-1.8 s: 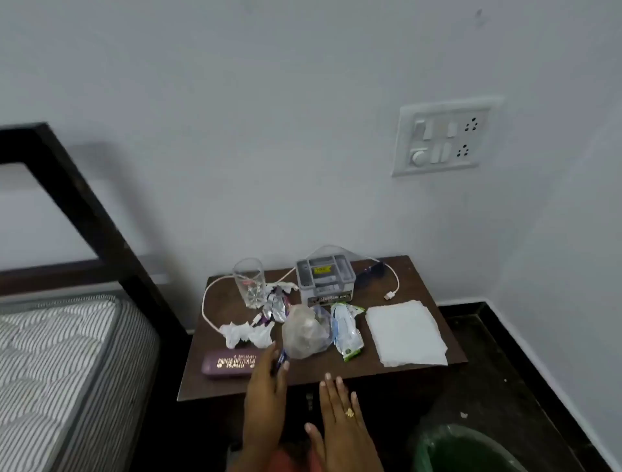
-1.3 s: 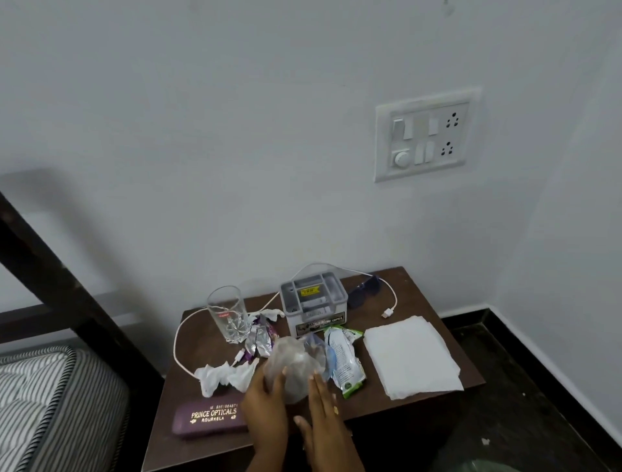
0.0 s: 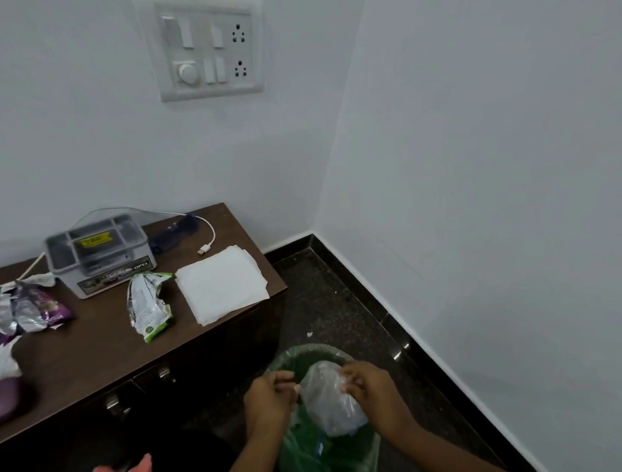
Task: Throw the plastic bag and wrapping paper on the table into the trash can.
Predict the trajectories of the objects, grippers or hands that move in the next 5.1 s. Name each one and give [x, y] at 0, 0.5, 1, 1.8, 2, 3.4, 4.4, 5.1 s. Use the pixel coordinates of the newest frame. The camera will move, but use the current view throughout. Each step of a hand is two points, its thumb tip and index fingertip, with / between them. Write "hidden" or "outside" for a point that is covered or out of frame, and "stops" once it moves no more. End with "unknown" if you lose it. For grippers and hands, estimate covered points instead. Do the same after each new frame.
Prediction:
clear plastic bag: [332, 397] [305, 417] hidden hidden hidden hidden hidden hidden
white and green wrapper: [149, 305] [149, 305] [149, 305] [217, 322] [287, 348] hidden hidden hidden
purple and silver foil wrapper: [31, 310] [31, 310] [31, 310] [31, 310] [31, 310] [37, 313] [149, 319] [328, 415]
left hand: [297, 389]/[296, 381] [261, 363]/[259, 356] [116, 326]/[92, 320] [230, 354]/[232, 325] [292, 388]/[306, 359] outside [119, 298]/[135, 302] [326, 409]/[303, 401]
right hand: [345, 389]/[337, 378] [317, 374]/[308, 365] [161, 306]/[174, 286] [234, 328]/[225, 325] [302, 355]/[294, 350] [48, 327]/[39, 305] [162, 330]/[152, 325] [345, 415]/[326, 401]

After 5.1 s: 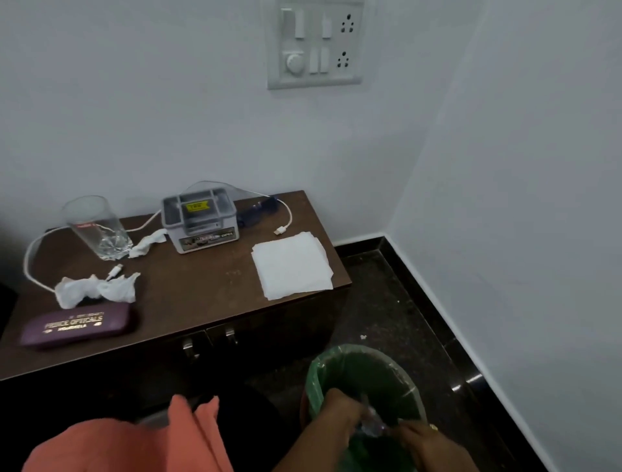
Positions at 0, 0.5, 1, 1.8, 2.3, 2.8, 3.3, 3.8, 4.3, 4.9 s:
large crumpled white tissue: [97, 289] [97, 289] [93, 287] [100, 288] [94, 299] [81, 295] [119, 292] [191, 306] [379, 378] [375, 408]
small twisted white tissue: [148, 242] [148, 242] [148, 242] [148, 242] [148, 242] [137, 249] [149, 277] hidden hidden hidden
left hand: [371, 414]/[347, 399] [236, 333]/[229, 310] [70, 324]/[71, 307] [118, 276]/[128, 270] [91, 296]/[88, 288] [65, 283]/[81, 287] [110, 295]/[127, 287] [189, 303]/[211, 299] [367, 368]/[381, 366] [374, 386]/[354, 367]
right hand: [390, 427]/[372, 406] [283, 349]/[265, 342] [124, 296]/[118, 271] [109, 282]/[95, 270] [128, 254]/[124, 232] [148, 246]/[143, 245] [151, 286]/[130, 277] [187, 316]/[193, 293] [379, 376]/[372, 368] [375, 427]/[377, 381]

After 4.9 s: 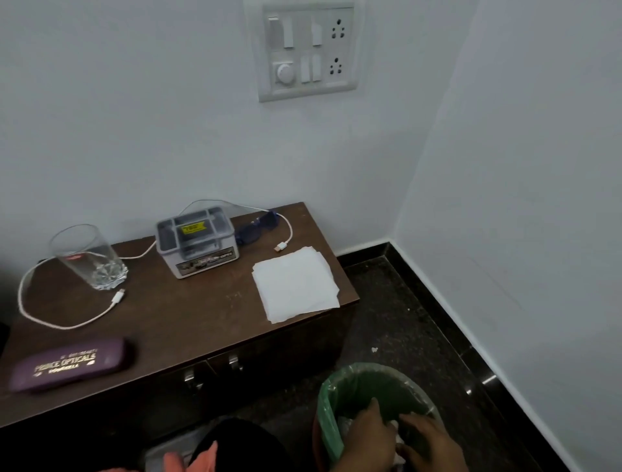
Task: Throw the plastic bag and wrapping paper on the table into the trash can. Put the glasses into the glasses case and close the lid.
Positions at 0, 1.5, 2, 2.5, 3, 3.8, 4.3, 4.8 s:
purple glasses case: [68, 364] [131, 350] [171, 331] [169, 333] [171, 325] [162, 320] stops
left hand: [392, 414]/[368, 391] [106, 381]/[91, 334] [147, 360]/[141, 324] [152, 367]/[126, 321] [152, 363]/[121, 317] [150, 358]/[94, 326] [251, 276]/[243, 256] [273, 248]/[235, 236]
right hand: [395, 459]/[394, 409] [148, 385]/[137, 348] [184, 332]/[190, 324] [206, 322]/[192, 300] [209, 289]/[214, 304] [197, 286]/[208, 294] [281, 245]/[270, 255] [284, 215]/[280, 212]

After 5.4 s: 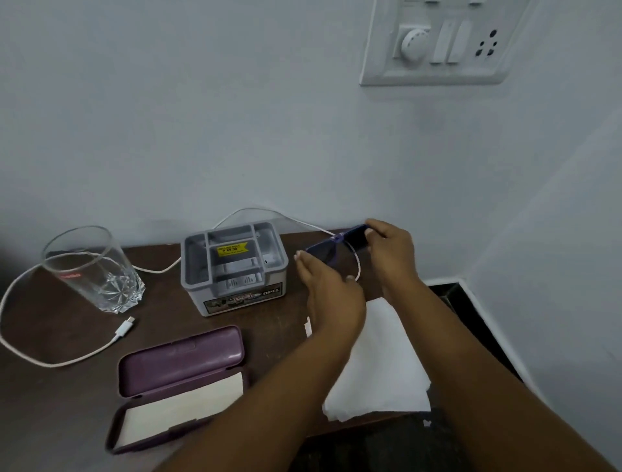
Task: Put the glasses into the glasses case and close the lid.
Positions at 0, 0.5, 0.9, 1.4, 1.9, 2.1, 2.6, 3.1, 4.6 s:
purple glasses case: [180, 389] [180, 389] [180, 389] [180, 389] [180, 389] [186, 384] [168, 404] [176, 408] [176, 409]
blue sunglasses: [336, 244] [195, 377] [158, 406] [156, 426] [150, 433] [150, 433] [150, 433] hidden hidden
left hand: [349, 274]/[298, 246] [166, 412]/[146, 350] [118, 439]/[123, 381] [133, 453]/[129, 397] [161, 448]/[99, 364] [155, 442]/[136, 355] [156, 444]/[121, 387] [137, 422]/[129, 387] [125, 427]/[115, 401]
right hand: [370, 232]/[363, 221] [267, 348]/[262, 330] [235, 367]/[229, 358] [240, 374]/[233, 369] [245, 362]/[255, 336] [248, 370]/[235, 346] [234, 359]/[229, 358] [237, 388]/[250, 367] [232, 398]/[245, 377]

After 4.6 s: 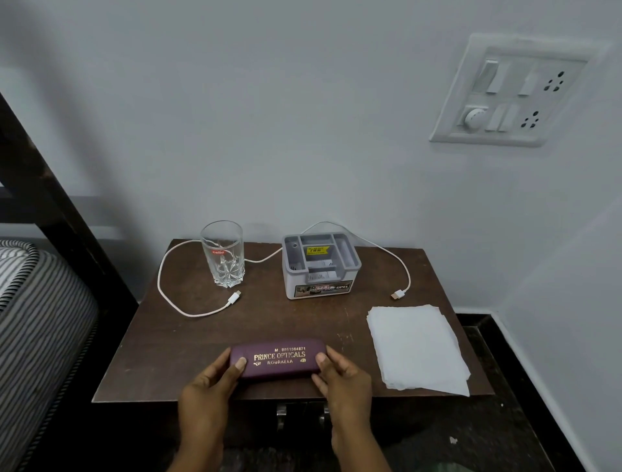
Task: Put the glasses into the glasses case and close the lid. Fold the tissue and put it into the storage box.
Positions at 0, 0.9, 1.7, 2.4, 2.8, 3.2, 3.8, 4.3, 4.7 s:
purple glasses case: [278, 358] [206, 359] stops
stack of white tissues: [418, 347] [418, 347] [418, 347] [418, 347] [398, 349] [320, 349] [316, 351] [316, 349] [321, 342]
left hand: [244, 363]/[231, 347] [180, 362]/[144, 355] [291, 275]/[283, 256] [291, 301]/[279, 278] [329, 378]/[329, 354] [261, 402]/[266, 367] [281, 395]/[292, 409] [273, 380]/[286, 393] [305, 336]/[300, 351]
right hand: [317, 357]/[323, 347] [248, 349]/[257, 342] [356, 255]/[370, 244] [379, 308]/[393, 285] [374, 372]/[378, 355] [301, 373]/[296, 367] [297, 386]/[291, 384] [313, 370]/[309, 368] [305, 374]/[301, 367]

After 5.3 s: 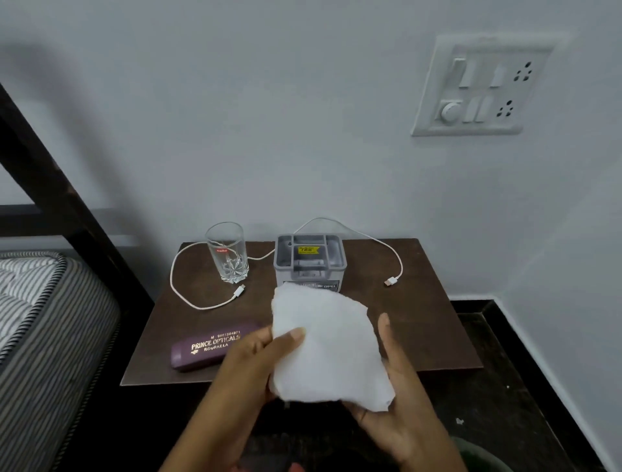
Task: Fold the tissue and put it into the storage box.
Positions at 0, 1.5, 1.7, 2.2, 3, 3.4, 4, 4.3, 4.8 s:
white tissue sheet: [328, 348] outside [291, 427] [317, 244] [304, 215] [307, 224] stops
left hand: [302, 334]/[318, 332] outside [287, 403]/[285, 420] [301, 236]/[304, 233] [295, 211]/[294, 211] [298, 221]/[298, 223] [281, 249]/[281, 237] [270, 368]/[282, 348] [264, 387]/[274, 359]
right hand: [372, 317]/[329, 325] [327, 439]/[301, 417] [346, 372]/[306, 375] [316, 269]/[316, 258] [302, 231]/[309, 218] [308, 230]/[312, 224] [337, 243]/[341, 238] [293, 361]/[288, 351] [292, 343]/[288, 349]

